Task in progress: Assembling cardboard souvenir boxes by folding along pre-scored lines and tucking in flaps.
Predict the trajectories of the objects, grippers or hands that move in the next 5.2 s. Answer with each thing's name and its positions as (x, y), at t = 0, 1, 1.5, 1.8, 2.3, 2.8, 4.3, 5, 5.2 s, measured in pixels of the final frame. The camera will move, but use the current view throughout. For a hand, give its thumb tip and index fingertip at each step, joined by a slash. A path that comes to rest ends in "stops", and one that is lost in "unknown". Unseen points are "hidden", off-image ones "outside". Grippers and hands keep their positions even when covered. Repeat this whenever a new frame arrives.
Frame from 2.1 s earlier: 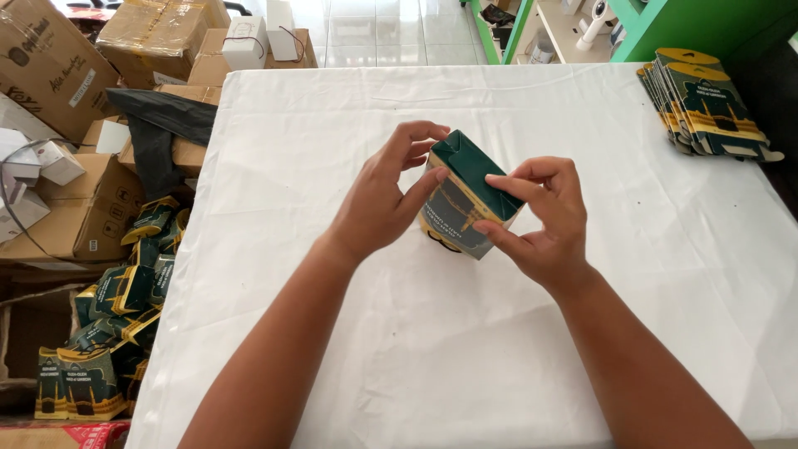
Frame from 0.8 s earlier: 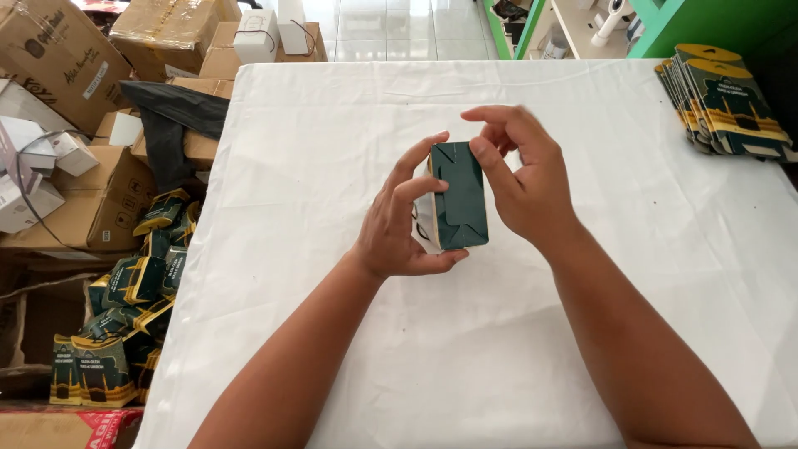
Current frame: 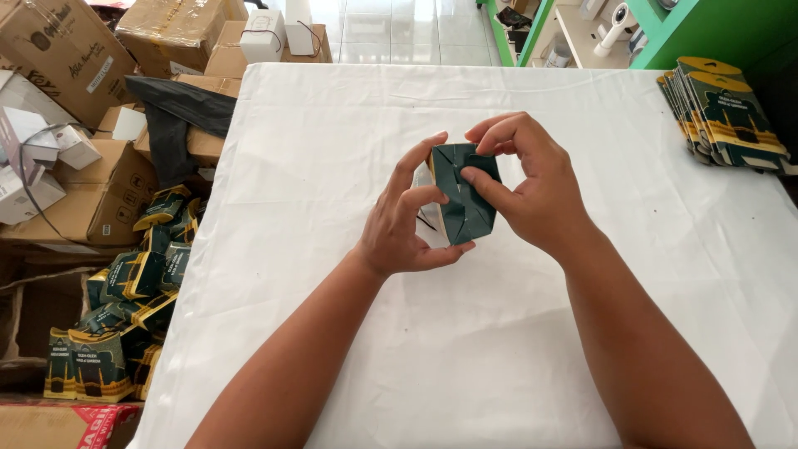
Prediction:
green and gold souvenir box: (461, 195) (442, 172) (445, 180) (446, 182) (443, 188) (455, 107) (449, 192) stops
left hand: (481, 243)/(446, 198) (439, 179)/(398, 128) (421, 162)/(379, 111) (426, 166)/(417, 122) (442, 178)/(418, 139) (398, 156)/(367, 124) (458, 223)/(433, 157) (456, 198)/(451, 173) (437, 187)/(440, 157)
right hand: (467, 168)/(481, 155) (472, 181)/(494, 91) (478, 174)/(505, 90) (471, 180)/(471, 114) (473, 179)/(479, 134) (505, 148)/(555, 62) (481, 154)/(470, 154) (484, 167)/(478, 164) (481, 162)/(478, 154)

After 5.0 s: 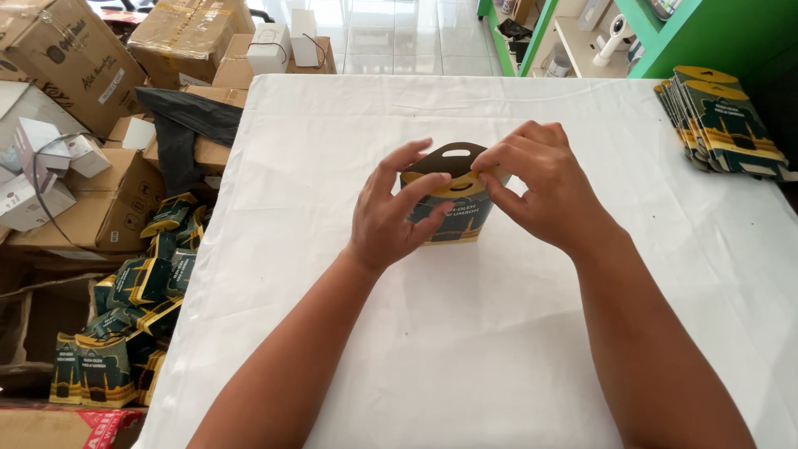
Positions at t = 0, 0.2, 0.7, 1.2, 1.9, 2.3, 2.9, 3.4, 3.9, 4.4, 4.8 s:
left hand: (454, 203)/(448, 179) (436, 193)/(438, 163) (430, 189)/(432, 172) (419, 183)/(410, 177) (418, 171)/(415, 139) (473, 274)/(444, 146) (432, 188)/(419, 154) (422, 169)/(422, 178) (424, 172)/(419, 167) (413, 170)/(419, 170) (396, 165)/(417, 161)
right hand: (481, 173)/(475, 170) (478, 168)/(475, 160) (483, 178)/(474, 164) (481, 187)/(476, 171) (459, 202)/(517, 146) (479, 257)/(482, 163) (493, 162)/(500, 150) (486, 167)/(503, 167) (486, 168)/(460, 160) stops

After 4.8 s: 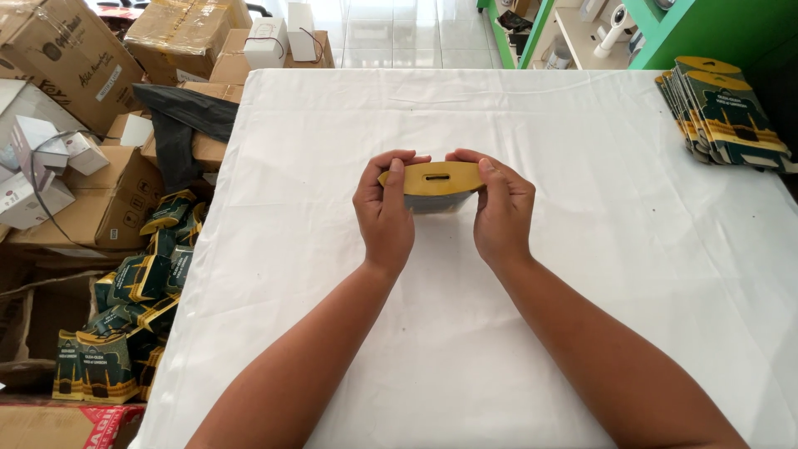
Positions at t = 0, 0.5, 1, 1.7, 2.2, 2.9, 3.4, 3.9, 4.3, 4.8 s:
green and gold souvenir box: (436, 186) (441, 186) (437, 184) (457, 239) (469, 263) (420, 178) (442, 161) (450, 155) (277, 93) (70, 252)
left hand: (391, 161)/(412, 157) (414, 159)/(426, 146) (435, 185)/(414, 159) (433, 178)/(440, 174) (457, 200)/(467, 199) (378, 142)/(391, 136) (385, 151)/(412, 144) (442, 170)/(438, 164) (238, 117)/(241, 106) (53, 285)/(43, 283)
right hand: (487, 160)/(457, 151) (495, 151)/(463, 148) (464, 169)/(456, 168) (483, 174)/(477, 142) (529, 126)/(524, 105) (474, 160)/(450, 168) (461, 160)/(472, 139) (472, 161)/(490, 134) (479, 166)/(467, 159) (466, 176)/(451, 182)

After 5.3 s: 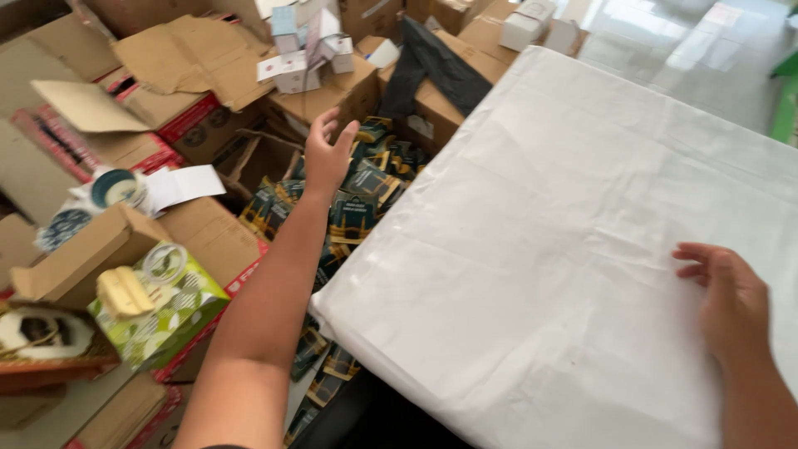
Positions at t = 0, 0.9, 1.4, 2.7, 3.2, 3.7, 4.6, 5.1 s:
green and gold souvenir box: outside outside outside outside (767, 225) (781, 233) outside outside
left hand: (353, 122)/(338, 109) (666, 286)/(667, 253) (673, 286)/(670, 255) (692, 235)/(703, 219) (685, 207)/(700, 207) (694, 206)/(691, 206) (717, 224)/(723, 194) (750, 293)/(746, 181)
right hand: (722, 249)/(683, 249) outside outside (773, 266)/(752, 256) outside/(764, 234) (740, 261)/(787, 230) (751, 259)/(758, 239) (692, 282)/(743, 234)

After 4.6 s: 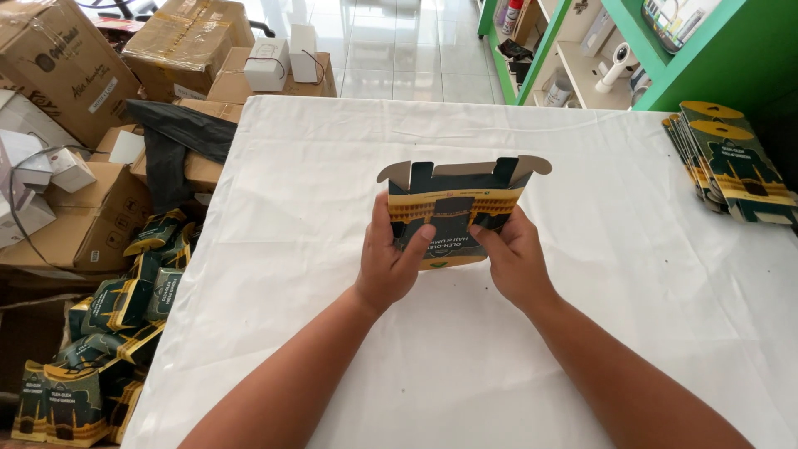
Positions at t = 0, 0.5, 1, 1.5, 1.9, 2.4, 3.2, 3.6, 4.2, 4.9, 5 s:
green and gold souvenir box: (454, 215) (455, 224) (456, 223) (465, 228) (467, 235) (466, 235) (464, 241) (478, 242) (471, 236) stops
left hand: (424, 223)/(416, 195) (469, 270)/(420, 182) (461, 250)/(414, 183) (465, 261)/(414, 185) (446, 240)/(457, 231) (428, 227)/(435, 225) (463, 268)/(472, 234) (482, 266)/(475, 244) (464, 259)/(469, 248) (461, 256)/(463, 254) (462, 255)/(463, 254)
right hand: (473, 227)/(469, 209) (448, 268)/(458, 210) (473, 261)/(584, 200) (456, 252)/(458, 216) (472, 238)/(467, 227) (501, 226)/(511, 221) (475, 260)/(512, 203) (491, 248)/(517, 224) (487, 262)/(482, 243) (482, 257)/(480, 252) (483, 256)/(482, 253)

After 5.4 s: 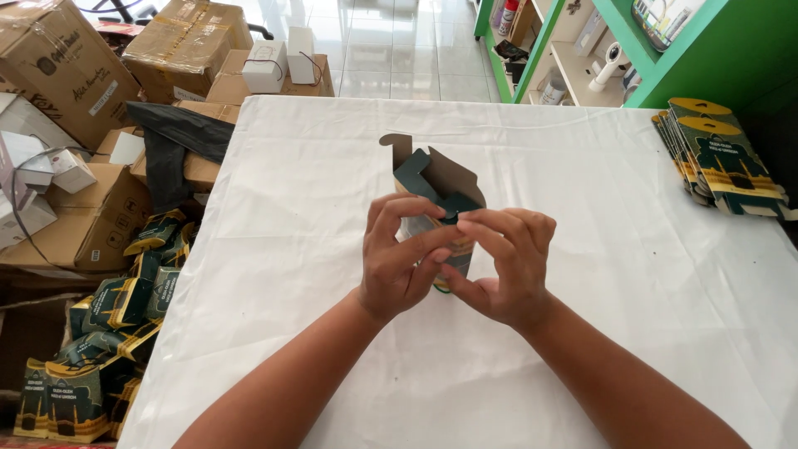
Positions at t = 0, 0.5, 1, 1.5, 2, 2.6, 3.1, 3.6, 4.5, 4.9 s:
green and gold souvenir box: (439, 210) (457, 213) (458, 216) (462, 219) (459, 216) (462, 213) (467, 206) (472, 220) stops
left hand: (447, 250)/(459, 231) (433, 228)/(424, 184) (454, 252)/(453, 231) (456, 253)/(448, 233) (456, 251)/(463, 247) (450, 246)/(454, 243) (460, 242)/(439, 217) (436, 233)/(438, 223) (458, 246)/(446, 227) (459, 245)/(447, 228)
right hand: (435, 263)/(461, 232) (487, 201)/(483, 196) (477, 255)/(477, 247) (471, 246)/(480, 234) (476, 250)/(464, 244) (475, 247)/(488, 249) (486, 263)/(493, 251) (464, 224)/(468, 220) (471, 218)/(476, 231) (466, 233)/(475, 229)

